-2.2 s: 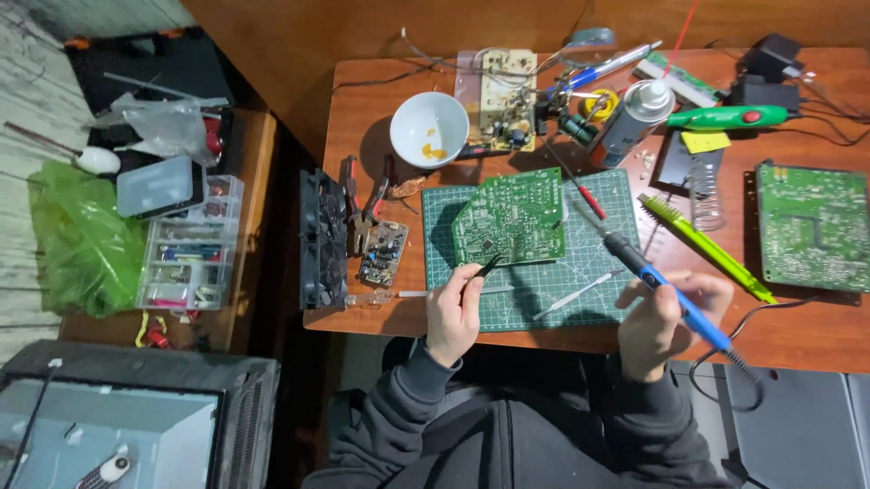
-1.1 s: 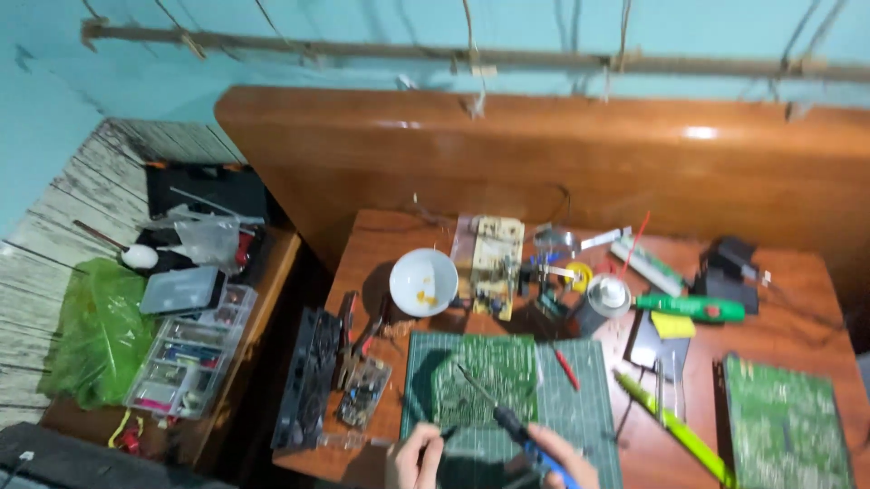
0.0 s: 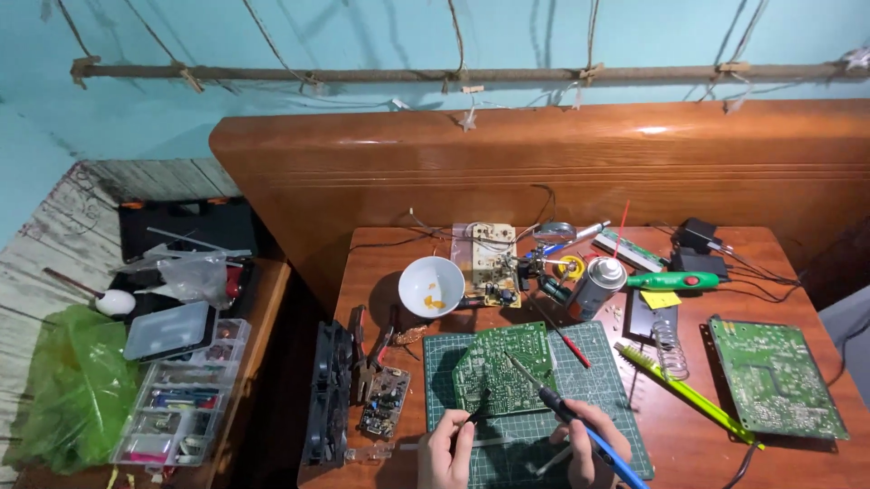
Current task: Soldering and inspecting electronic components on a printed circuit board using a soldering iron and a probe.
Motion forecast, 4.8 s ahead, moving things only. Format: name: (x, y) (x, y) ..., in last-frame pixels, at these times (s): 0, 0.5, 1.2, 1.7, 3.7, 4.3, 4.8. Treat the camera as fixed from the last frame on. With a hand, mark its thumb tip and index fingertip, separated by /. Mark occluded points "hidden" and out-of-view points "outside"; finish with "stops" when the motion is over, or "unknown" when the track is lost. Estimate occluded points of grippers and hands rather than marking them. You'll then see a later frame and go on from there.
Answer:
blue soldering iron: (576, 422) (590, 430) (593, 429) (597, 428) (593, 426) (598, 423) (601, 424)
right hand: (573, 418)/(565, 403) (582, 417)/(572, 407) (589, 411)/(575, 411) (601, 410)/(586, 415) (597, 407)/(581, 411) (603, 405)/(587, 410) (604, 407)/(588, 408)

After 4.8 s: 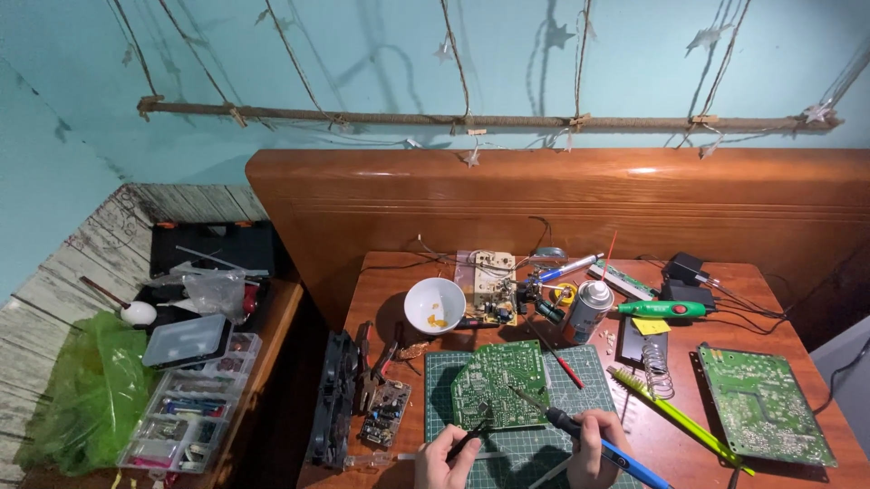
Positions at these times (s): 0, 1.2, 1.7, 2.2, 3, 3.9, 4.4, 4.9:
blue soldering iron: (587, 435) (581, 433) (580, 427) (579, 428) (575, 430) (569, 429) (574, 430) (584, 435)
black tweezers: (469, 436) (471, 437) (462, 428) (467, 432) (467, 434) (464, 433) (468, 435) (475, 454)
left hand: (479, 433)/(467, 457) (481, 436)/(475, 452) (467, 429)/(476, 429) (472, 434)/(477, 432) (470, 436)/(476, 429) (469, 437)/(478, 433) (485, 448)/(477, 439) (493, 481)/(487, 438)
right hand: (590, 417)/(576, 421) (581, 413)/(568, 420) (582, 411)/(571, 414) (579, 410)/(568, 416) (575, 411)/(565, 422) (568, 410)/(558, 423) (571, 412)/(562, 421) (579, 414)/(568, 421)

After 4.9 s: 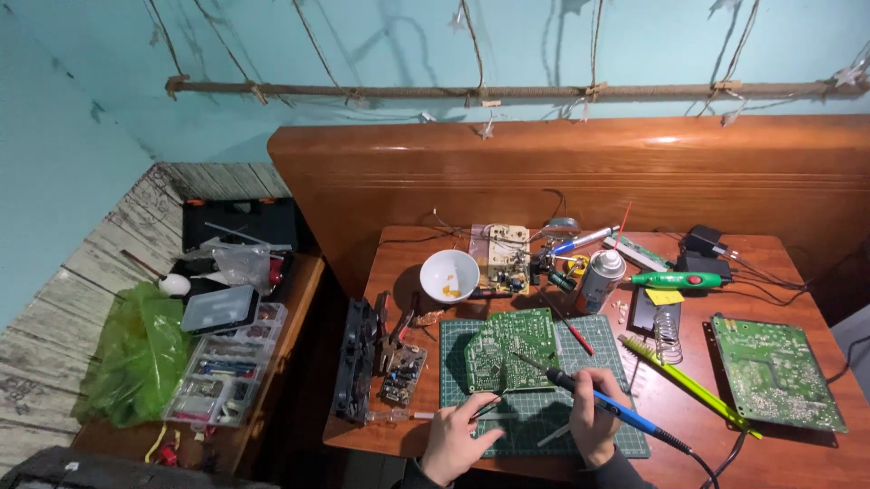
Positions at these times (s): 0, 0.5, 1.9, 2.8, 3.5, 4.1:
blue soldering iron: (590, 393) (593, 392) (590, 393) (589, 391) (592, 372) (602, 352)
black tweezers: (485, 409) (495, 405) (512, 411) (514, 398) (460, 343) (470, 337)
left hand: (502, 433)/(497, 395) (507, 431)/(502, 396) (527, 454)/(515, 402) (534, 441)/(515, 391) (459, 345)/(468, 361) (467, 339)/(479, 348)
right hand: (585, 373)/(575, 379) (591, 375)/(579, 380) (588, 375)/(578, 383) (588, 376)/(577, 382) (583, 360)/(580, 355) (616, 344)/(590, 335)

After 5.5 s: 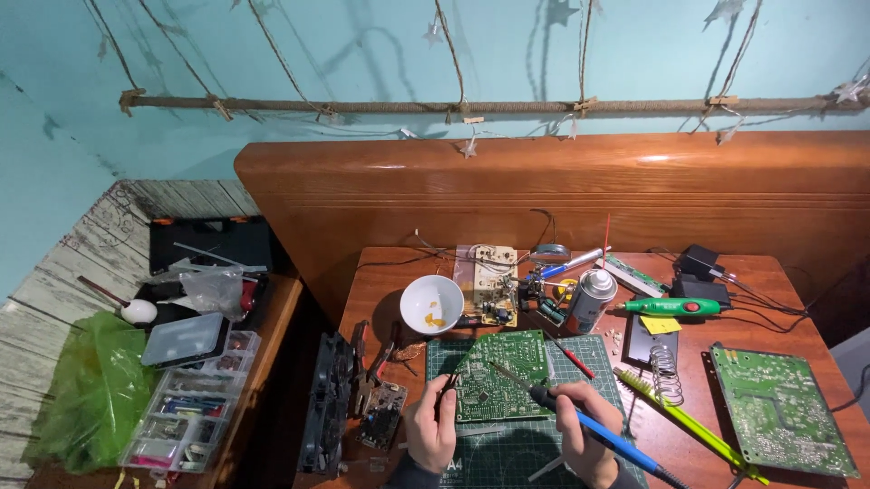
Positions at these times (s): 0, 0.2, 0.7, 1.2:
blue soldering iron: (574, 414) (575, 411) (585, 408) (593, 406)
right hand: (562, 397)/(552, 396) (564, 393)/(556, 395) (571, 387)/(568, 394) (582, 385)/(576, 389)

